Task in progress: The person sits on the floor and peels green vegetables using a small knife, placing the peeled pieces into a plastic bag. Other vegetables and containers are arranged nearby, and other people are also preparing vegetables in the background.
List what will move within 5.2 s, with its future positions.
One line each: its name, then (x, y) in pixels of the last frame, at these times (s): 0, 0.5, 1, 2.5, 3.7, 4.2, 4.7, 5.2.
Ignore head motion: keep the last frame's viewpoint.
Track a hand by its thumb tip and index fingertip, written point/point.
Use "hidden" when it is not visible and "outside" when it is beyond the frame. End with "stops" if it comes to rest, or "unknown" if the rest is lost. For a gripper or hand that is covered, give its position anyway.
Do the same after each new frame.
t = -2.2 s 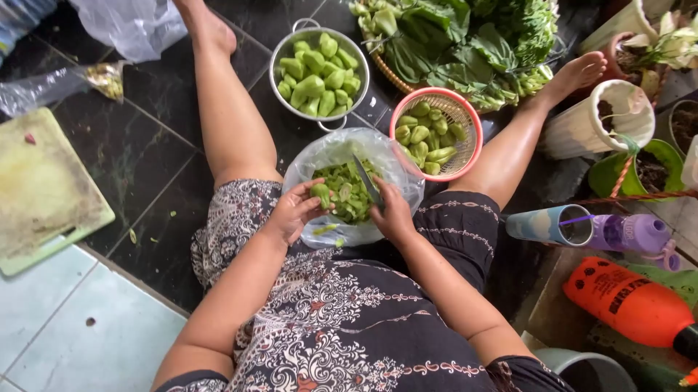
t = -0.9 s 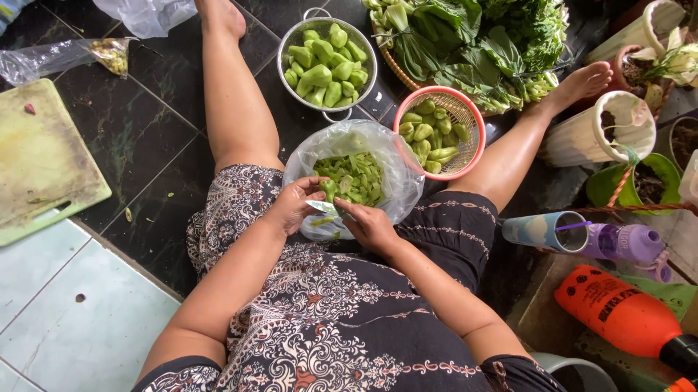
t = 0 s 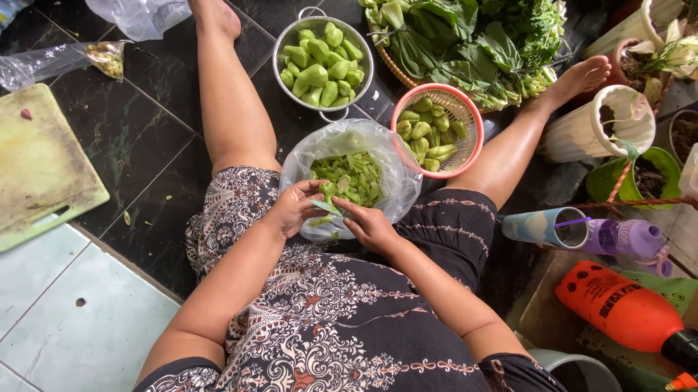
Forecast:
small kitchen knife: (335, 211) (333, 204) (333, 200) (340, 197) (340, 196) (331, 203) stops
left hand: (327, 195)/(328, 182) (326, 201)/(329, 186) (326, 201)/(328, 186) (329, 199)/(334, 179) (318, 187)/(318, 168) (318, 186)/(319, 170) (318, 186)/(320, 170) (321, 193)/(324, 173)
right hand: (346, 218)/(334, 198) (345, 216)/(334, 195) (345, 212)/(336, 189) (346, 204)/(339, 182) (352, 203)/(339, 187) (344, 213)/(334, 192) stops

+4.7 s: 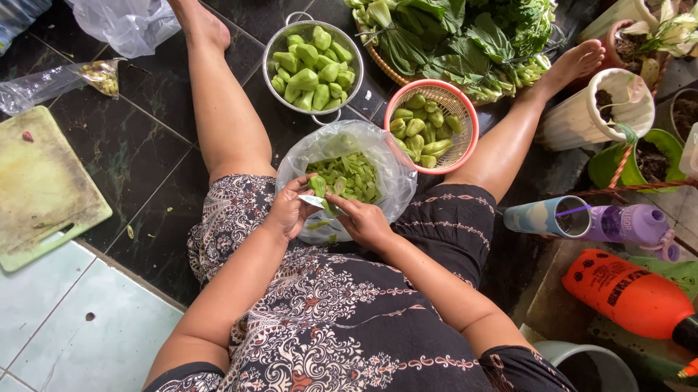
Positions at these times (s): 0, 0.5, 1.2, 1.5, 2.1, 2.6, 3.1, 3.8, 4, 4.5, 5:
small kitchen knife: (324, 205) (326, 203) (326, 201) (327, 198) (326, 197) (326, 194) (328, 195) (346, 183) (342, 187) (324, 207) (322, 205)
small green chayote: (317, 186) (320, 189) (321, 191) (321, 191) (322, 194) (323, 195) (324, 198) (321, 192) (316, 188) stops
left hand: (313, 190)/(315, 173) (318, 196)/(319, 176) (319, 201)/(322, 180) (319, 200)/(322, 178) (321, 199)/(322, 178) (323, 199)/(323, 178) (323, 201)/(326, 180) (319, 197)/(322, 175) (315, 192)/(316, 172) stops
right hand: (338, 216)/(326, 194) (343, 214)/(329, 191) (342, 212)/(330, 188) (340, 211)/(330, 186) (340, 210)/(331, 186) (340, 207)/(332, 184) (344, 210)/(334, 186) (354, 197)/(345, 172) (353, 196)/(344, 180) (336, 216)/(325, 195) (335, 215)/(324, 197)

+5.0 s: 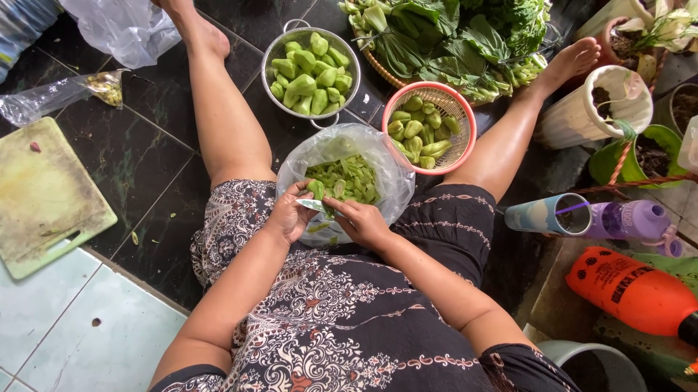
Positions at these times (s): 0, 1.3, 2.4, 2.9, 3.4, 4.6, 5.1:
small kitchen knife: (322, 207) (324, 203) (328, 196) (337, 187) (323, 209) (324, 202) (326, 204)
small green chayote: (315, 189) (319, 194) (322, 200) (315, 195) (314, 191) (320, 198) (321, 202)
left hand: (312, 192)/(312, 181) (319, 203)/(318, 184) (321, 202)/(324, 185) (315, 195)/(313, 181) (312, 192)/(310, 181) (321, 204)/(318, 186) (323, 210)/(323, 189)
right hand: (335, 216)/(323, 199) (341, 214)/(328, 191) (343, 210)/(331, 187) (348, 201)/(338, 182) (337, 218)/(324, 198) stops

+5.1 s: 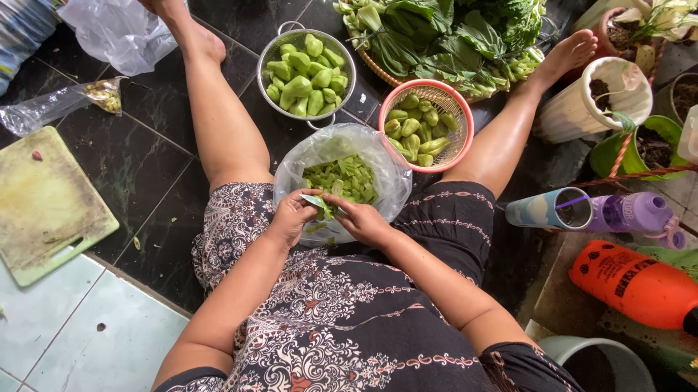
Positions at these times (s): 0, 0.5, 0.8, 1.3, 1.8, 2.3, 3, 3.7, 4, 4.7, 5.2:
small kitchen knife: (324, 205) (326, 204) (330, 200) (347, 189) (321, 209) (319, 209) (320, 205) (321, 202) stops
small green chayote: (320, 204) (321, 206) (323, 203) (312, 192) (311, 190) (311, 192) (315, 194) (318, 196) (318, 196) (320, 198) (322, 200)
left hand: (321, 211)/(321, 191) (322, 214)/(324, 189) (322, 212)/(322, 187) (306, 194)/(306, 177) (307, 192)/(306, 180) (308, 192)/(307, 183) (313, 200)/(310, 186) (317, 204)/(314, 185) (319, 204)/(315, 184) stops
right hand: (339, 217)/(324, 194) (338, 216)/(325, 193) (341, 208)/(329, 190) (352, 199)/(346, 176) (334, 218)/(319, 197) (334, 217)/(319, 198) (337, 216)/(322, 194) (337, 214)/(323, 191) (337, 214)/(324, 190) stops

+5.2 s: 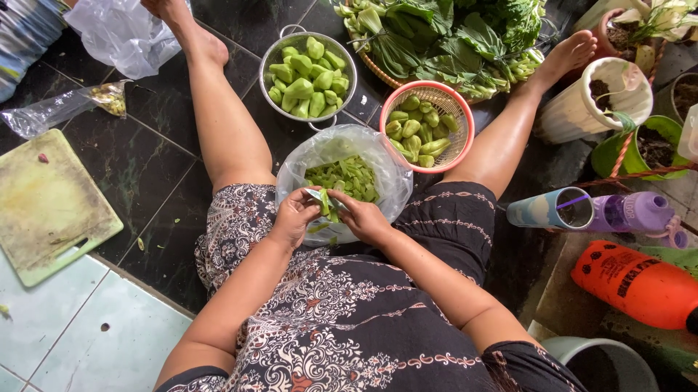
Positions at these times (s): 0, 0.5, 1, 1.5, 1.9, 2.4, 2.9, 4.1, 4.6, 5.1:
small kitchen knife: (326, 199) (344, 186) (335, 194) (324, 208) (323, 205) (323, 201) (324, 197) (329, 200) (322, 211) (321, 207)
left hand: (323, 208)/(320, 187) (323, 207)/(322, 185) (311, 195)/(310, 179) (311, 193)/(310, 180) (316, 199)/(313, 182) (317, 202)/(315, 182) (320, 202)/(317, 182) (311, 196)/(309, 180) stops
right hand: (340, 212)/(330, 190) (354, 195)/(342, 175) (346, 206)/(337, 186) (335, 217)/(323, 197) (337, 215)/(325, 193) (337, 215)/(326, 191) (338, 212)/(328, 188) (340, 213)/(335, 192) (335, 218)/(321, 199) (336, 216)/(322, 197)

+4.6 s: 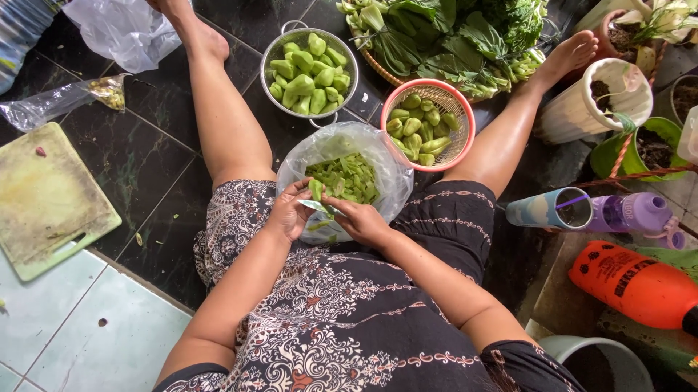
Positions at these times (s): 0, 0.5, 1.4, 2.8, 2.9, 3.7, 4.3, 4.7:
small kitchen knife: (323, 208) (321, 204) (324, 198) (332, 199) (333, 200) (333, 198) (325, 207) (324, 202)
small green chayote: (315, 189) (316, 191) (320, 194) (321, 204) (322, 203) (316, 183) (317, 189) (319, 191)
left hand: (311, 191)/(311, 178) (314, 193)/(312, 181) (320, 201)/(318, 181) (326, 206)/(326, 191) (327, 206)/(324, 186) (309, 187)/(310, 176) (312, 187)/(315, 176) (317, 189)/(317, 180)
right hand: (335, 216)/(321, 197) (336, 213)/(323, 194) (339, 212)/(328, 188) (340, 208)/(328, 191) (342, 204)/(329, 189) (343, 210)/(337, 189) (339, 215)/(326, 196) (339, 213)/(326, 193)

